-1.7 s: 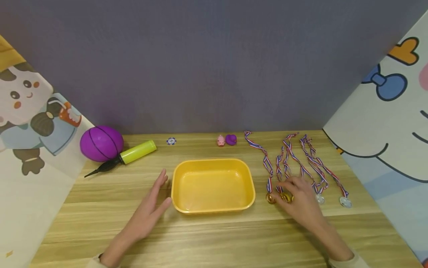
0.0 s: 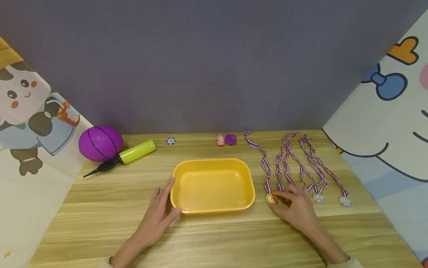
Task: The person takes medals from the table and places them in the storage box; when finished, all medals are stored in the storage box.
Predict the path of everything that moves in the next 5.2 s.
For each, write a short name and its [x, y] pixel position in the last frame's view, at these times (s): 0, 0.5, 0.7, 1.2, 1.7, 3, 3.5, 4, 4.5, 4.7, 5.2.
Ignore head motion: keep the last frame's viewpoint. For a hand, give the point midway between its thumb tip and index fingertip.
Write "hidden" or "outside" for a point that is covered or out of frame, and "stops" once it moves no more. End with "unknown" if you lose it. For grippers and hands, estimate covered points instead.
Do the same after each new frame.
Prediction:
orange-gold medal with striped ribbon: [271, 199] [272, 187] [274, 176] [277, 151] [275, 134] [274, 86] [257, 85] [226, 117] [208, 148] [203, 156] [193, 175]
right hand: [273, 202] [275, 189] [276, 179] [281, 151] [279, 133] [279, 83] [262, 83] [228, 117] [208, 149] [203, 158] [193, 177]

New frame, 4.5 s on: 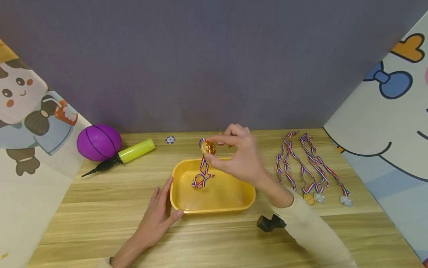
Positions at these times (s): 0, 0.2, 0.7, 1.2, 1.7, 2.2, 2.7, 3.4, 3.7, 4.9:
orange-gold medal with striped ribbon: [208, 148] [203, 157] [193, 175] [189, 187] [189, 196] [187, 201] stops
right hand: [208, 149] [203, 158] [192, 177] [188, 190] [187, 197] [185, 201] [189, 198] [201, 194] [210, 191] [267, 182]

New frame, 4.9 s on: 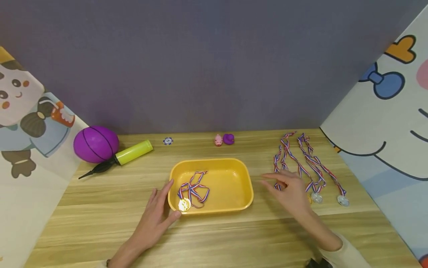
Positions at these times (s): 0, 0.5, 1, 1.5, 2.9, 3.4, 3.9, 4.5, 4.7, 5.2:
yellow-gold medal with striped ribbon: [282, 197] [282, 197] [282, 197] [283, 197] [281, 195] [279, 189] [279, 179] [276, 166] [275, 163] [279, 148]
right hand: [265, 182] [277, 188] [284, 193] [284, 199] [284, 199] [283, 191] [283, 180] [279, 167] [278, 164] [283, 150]

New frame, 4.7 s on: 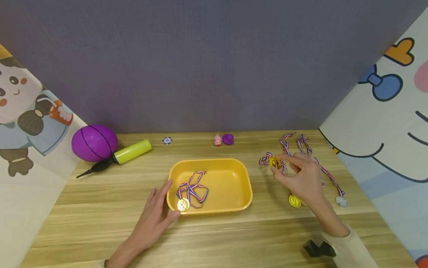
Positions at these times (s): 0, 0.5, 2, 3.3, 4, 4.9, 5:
yellow-gold medal with striped ribbon: [275, 163] [279, 149] [258, 146] [206, 182] [200, 193] [198, 200] [198, 200]
right hand: [278, 164] [282, 151] [262, 147] [206, 185] [199, 195] stops

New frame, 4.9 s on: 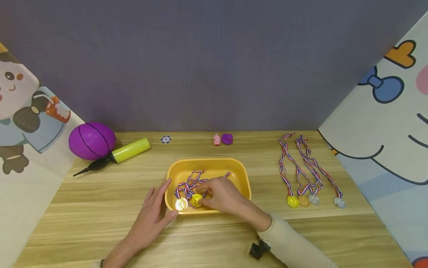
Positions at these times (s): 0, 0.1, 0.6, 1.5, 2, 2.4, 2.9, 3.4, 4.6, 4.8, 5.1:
yellow-gold medal with striped ribbon: [292, 202] [292, 202] [292, 202] [292, 202] [292, 202] [292, 202] [292, 202] [292, 202] [277, 192] [277, 190] [280, 182]
right hand: [198, 199] [198, 198] [204, 191] [242, 185] [261, 186] [269, 189] [288, 193] [296, 201] [279, 193] [279, 191] [283, 184]

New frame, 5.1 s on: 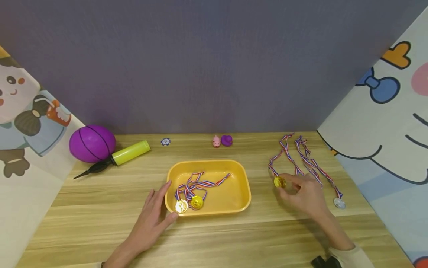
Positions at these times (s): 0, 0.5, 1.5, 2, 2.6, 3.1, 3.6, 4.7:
yellow-gold medal with striped ribbon: [280, 182] [285, 164] [276, 137] [261, 136] [223, 167] [214, 182] [213, 193] [210, 199]
right hand: [282, 184] [287, 165] [280, 139] [265, 137] [224, 169] [215, 185] [211, 196] [212, 197]

